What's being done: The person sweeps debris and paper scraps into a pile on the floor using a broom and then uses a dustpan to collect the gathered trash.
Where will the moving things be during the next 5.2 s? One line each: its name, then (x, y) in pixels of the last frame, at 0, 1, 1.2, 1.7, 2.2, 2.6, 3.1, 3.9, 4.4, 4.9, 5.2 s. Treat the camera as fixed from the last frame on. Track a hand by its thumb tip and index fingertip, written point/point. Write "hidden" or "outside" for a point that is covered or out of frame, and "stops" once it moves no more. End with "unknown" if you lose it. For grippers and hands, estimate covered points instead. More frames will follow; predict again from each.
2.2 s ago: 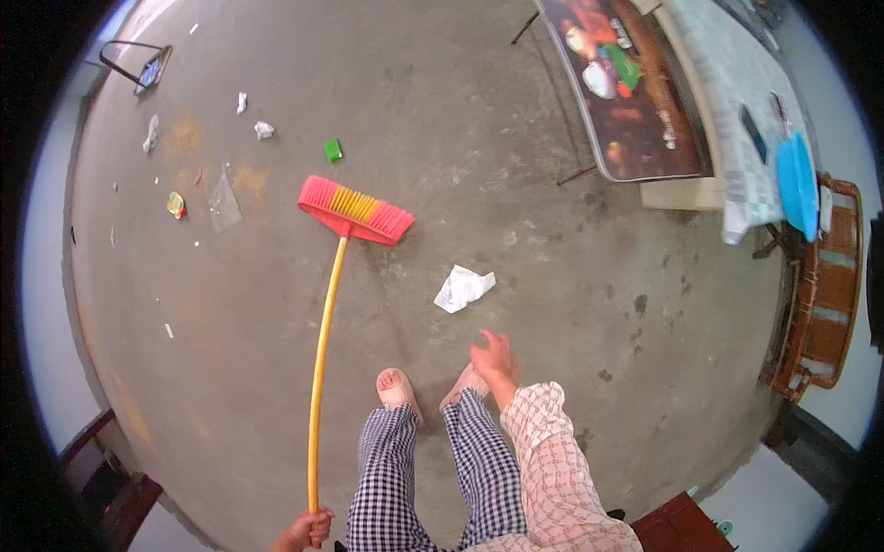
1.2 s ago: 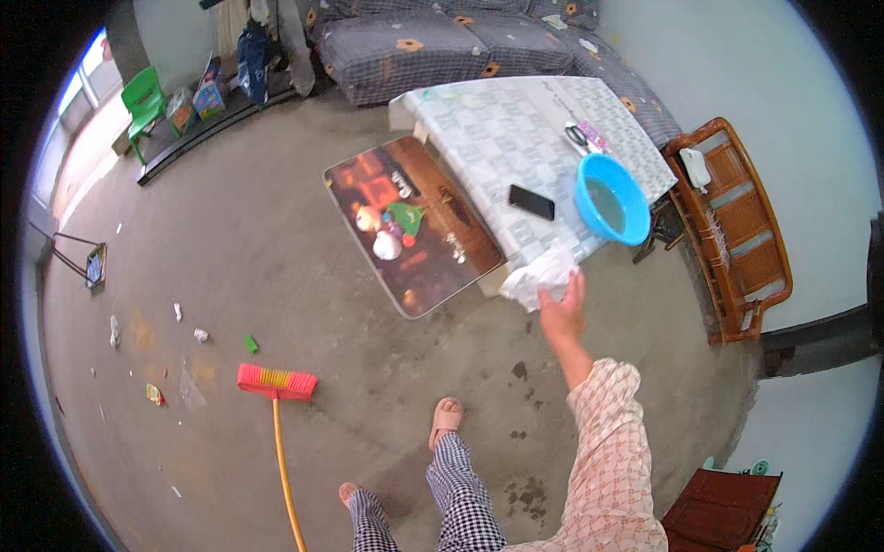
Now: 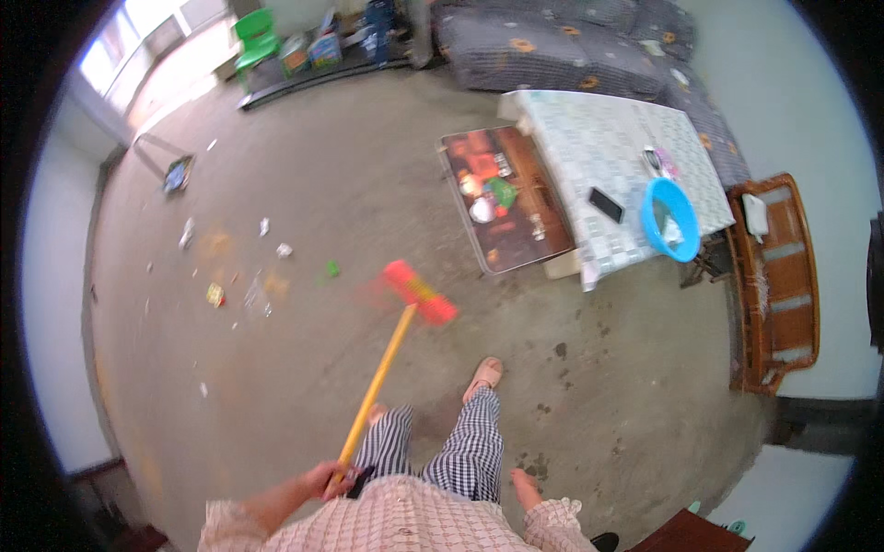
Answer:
red broom with yellow handle: (389, 353) (278, 403) (398, 462) (380, 479) (327, 463) (356, 487) (212, 400) (236, 319) (204, 275) (220, 257) (150, 267)
small white paper scrap: (264, 226) (264, 226) (264, 226) (264, 226) (264, 226) (264, 226) (264, 226) (264, 226) (264, 226) (264, 226) (166, 262)
left hand: (346, 472)/(355, 479) (295, 469)/(291, 463) (374, 519)/(373, 514) (343, 512)/(342, 511) (328, 523)/(328, 513) (328, 521)/(330, 517) (239, 461)/(235, 449) (225, 365)/(222, 369) (211, 342)/(211, 334) (217, 295)/(214, 300) (165, 308)/(165, 303)
right hand: (511, 471)/(514, 476) (490, 518)/(490, 516) (498, 531)/(497, 528) (503, 537)/(501, 536) (492, 531)/(491, 531) (470, 511)/(469, 514) (439, 485)/(439, 490) (438, 380)/(439, 385) (410, 355)/(412, 362) (354, 341)/(357, 348) (329, 332)/(333, 339)

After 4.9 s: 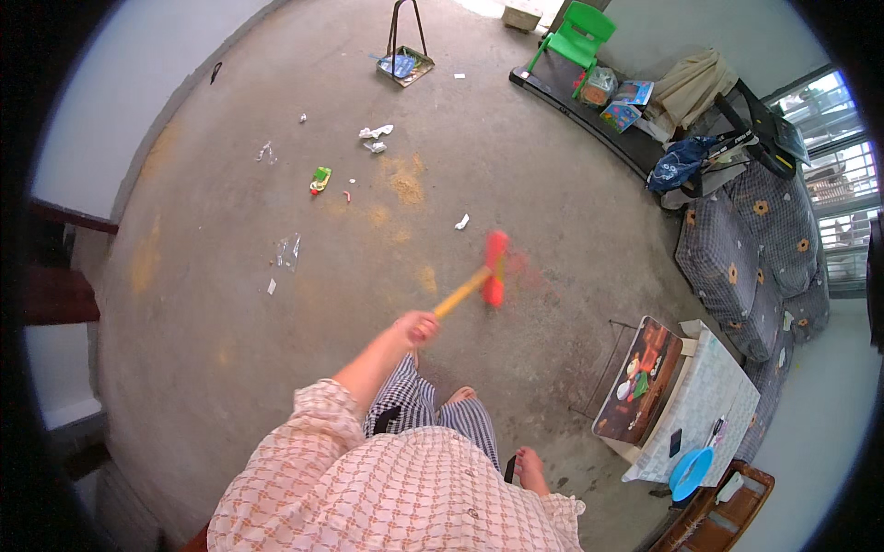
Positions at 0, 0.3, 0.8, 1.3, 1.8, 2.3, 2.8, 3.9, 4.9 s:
red broom with yellow handle: (466, 288) (371, 212) (451, 330) (392, 282) (305, 266) (432, 258) (367, 214) (589, 244) (525, 153)
small white paper scrap: (461, 221) (340, 154) (303, 122) stops
left hand: (433, 319)/(426, 320) (367, 285)/(366, 275) (404, 364)/(408, 357) (353, 364)/(355, 348) (300, 330)/(300, 321) (392, 319)/(396, 311) (344, 262)/(341, 265) (565, 271)/(563, 271) (514, 192)/(511, 194)
right hand: (522, 448)/(518, 451) (511, 431)/(507, 434) (517, 416)/(512, 420) (509, 386)/(506, 390) (514, 385)/(511, 391) (518, 393)/(515, 397) (541, 392)/(536, 397) (611, 366)/(609, 370) (611, 294)/(608, 300)

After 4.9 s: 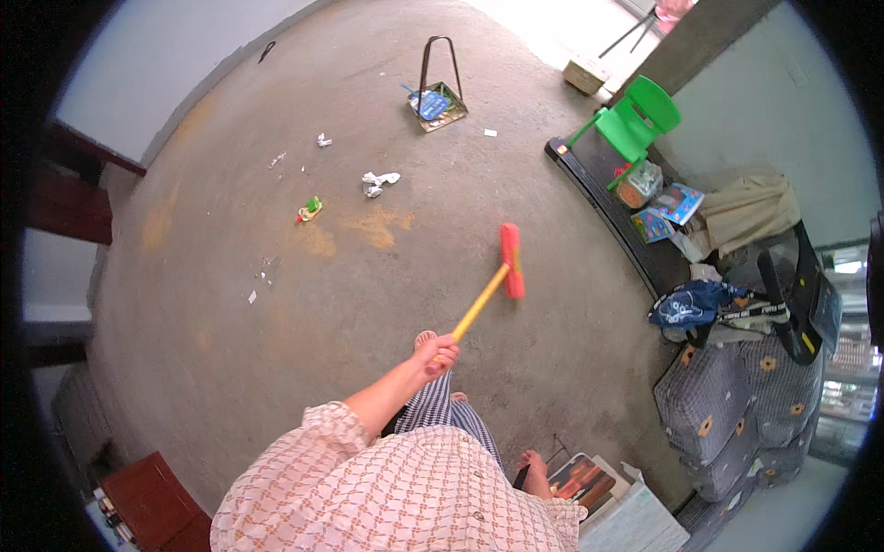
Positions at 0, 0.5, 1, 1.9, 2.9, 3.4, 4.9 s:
red broom with yellow handle: (485, 295) (343, 233) (446, 194) (378, 144) (214, 310) (219, 244) (253, 148)
crumpled white paper ball: (372, 190) (335, 185) (270, 175) stops
clear plastic wrapper: (265, 270) (265, 270) (265, 270) (265, 270) (265, 270) (277, 237) (320, 179)
small flat white paper slip: (251, 297) (251, 297) (251, 297) (251, 297) (251, 297) (272, 219) hidden
left hand: (451, 339)/(449, 339) (345, 285)/(343, 281) (425, 253)/(426, 249) (384, 200)/(379, 197) (246, 311)/(244, 310) (252, 275)/(250, 278) (265, 175)/(262, 188)
right hand: (530, 450)/(525, 453) (536, 414)/(531, 418) (543, 352)/(541, 359) (542, 241)/(543, 249) (428, 190)/(434, 196) (415, 185)/(419, 192) (400, 108)/(406, 116)

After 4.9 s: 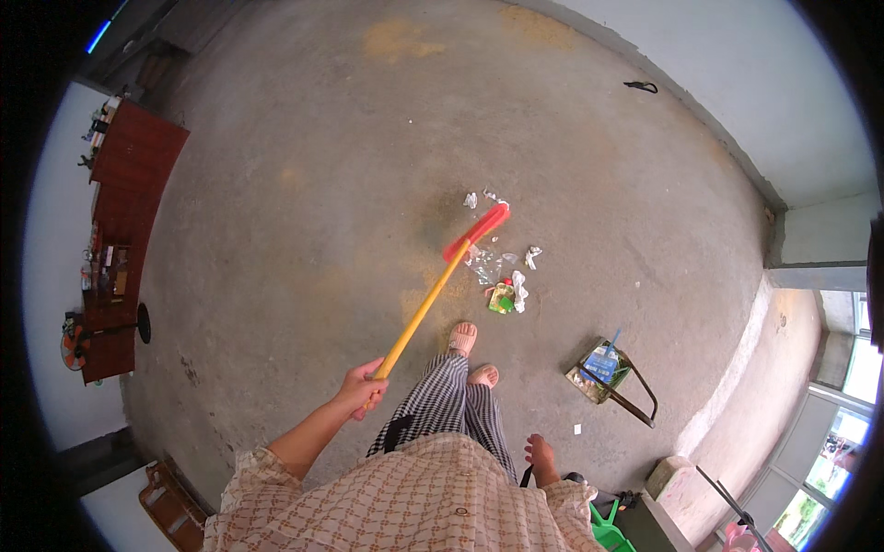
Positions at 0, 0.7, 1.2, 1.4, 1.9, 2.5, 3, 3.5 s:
red broom with yellow handle: (437, 288) (447, 280) (386, 187) (363, 164) (393, 143) (485, 277) (522, 340) (545, 311)
left hand: (385, 380)/(381, 356) (377, 357)/(380, 330) (362, 255)/(360, 237) (357, 204)/(357, 202) (384, 178)/(384, 175) (393, 357)/(399, 330) (476, 441)/(470, 415) (489, 409)/(487, 382)
right hand: (535, 436)/(528, 440) (527, 438)/(522, 438) (530, 440)/(526, 440) (529, 449)/(524, 450) (526, 452)/(522, 455) (608, 419)/(619, 418) (636, 420)/(644, 412) (638, 423)/(640, 421)

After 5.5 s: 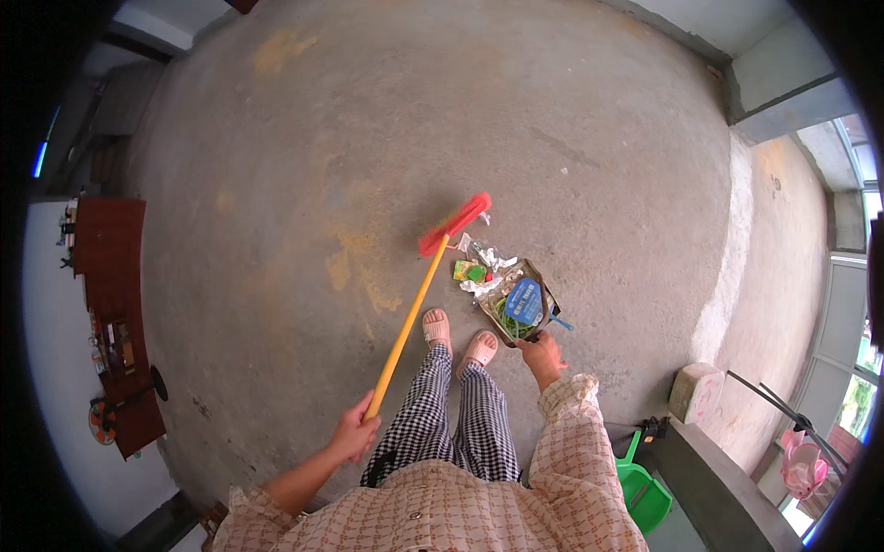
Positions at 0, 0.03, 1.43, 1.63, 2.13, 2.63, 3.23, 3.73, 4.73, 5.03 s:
red broom with yellow handle: (420, 297) (420, 294) (454, 307) (441, 283) (488, 336) (427, 317) (401, 343) (384, 344) (339, 379) (334, 352)
clear plastic wrapper: (482, 254) (482, 254) (482, 254) (482, 254) (499, 277) stops
left hand: (378, 422)/(372, 391) (382, 420)/(376, 389) (378, 437)/(378, 406) (384, 419)/(380, 389) (411, 448)/(414, 422) (331, 446)/(331, 412) (254, 498)/(259, 485) (270, 483)/(268, 471) (257, 443)/(253, 435) (268, 435)/(262, 431)
right hand: (520, 343)/(535, 337) (519, 343)/(534, 337) (519, 344)/(536, 339) (520, 343)/(536, 339) (519, 344)/(536, 338) (520, 343)/(537, 338) (440, 303)/(438, 312) (402, 326)/(406, 339) (489, 300)/(489, 294) (571, 312)/(573, 317)

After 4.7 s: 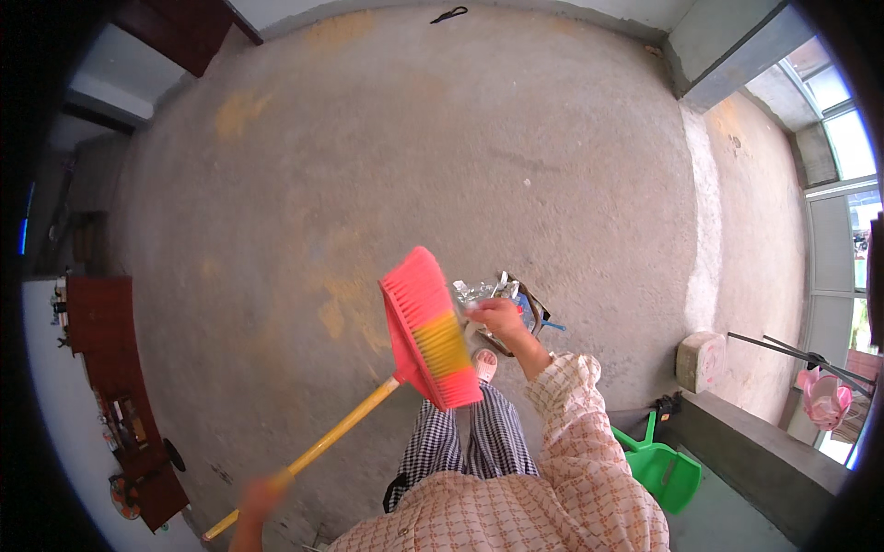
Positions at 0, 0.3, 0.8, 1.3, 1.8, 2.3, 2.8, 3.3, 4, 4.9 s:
red broom with yellow handle: (352, 417) (343, 393) (385, 354) (376, 361) (418, 361) (413, 344) (450, 368) (423, 353) (407, 358) (506, 355)
long-handled metal dustpan: (517, 312) (517, 312) (517, 312) (513, 314) (508, 311) (510, 311) (510, 309) (509, 309) (541, 341) (581, 431)
clear plastic wrapper: (471, 291) (471, 291) (471, 291) (471, 291) (482, 289) (504, 290) (504, 290) (504, 290) hidden hidden
left hand: (285, 488)/(279, 482) (294, 480)/(288, 478) (334, 463)/(332, 455) (364, 447)/(357, 425) (413, 415)/(402, 396) (394, 420)/(387, 397) (427, 424)/(424, 402) (399, 423)/(393, 397) (377, 440)/(377, 434) (424, 407)/(442, 390)
right hand: (475, 317)/(476, 312) (555, 312)/(558, 317) (536, 336)/(542, 330) (515, 344)/(525, 347) (513, 344)/(525, 345) (513, 344)/(524, 346) (514, 344)/(523, 345) (518, 342)/(527, 344) (585, 413)/(589, 418) (587, 480)/(580, 484)

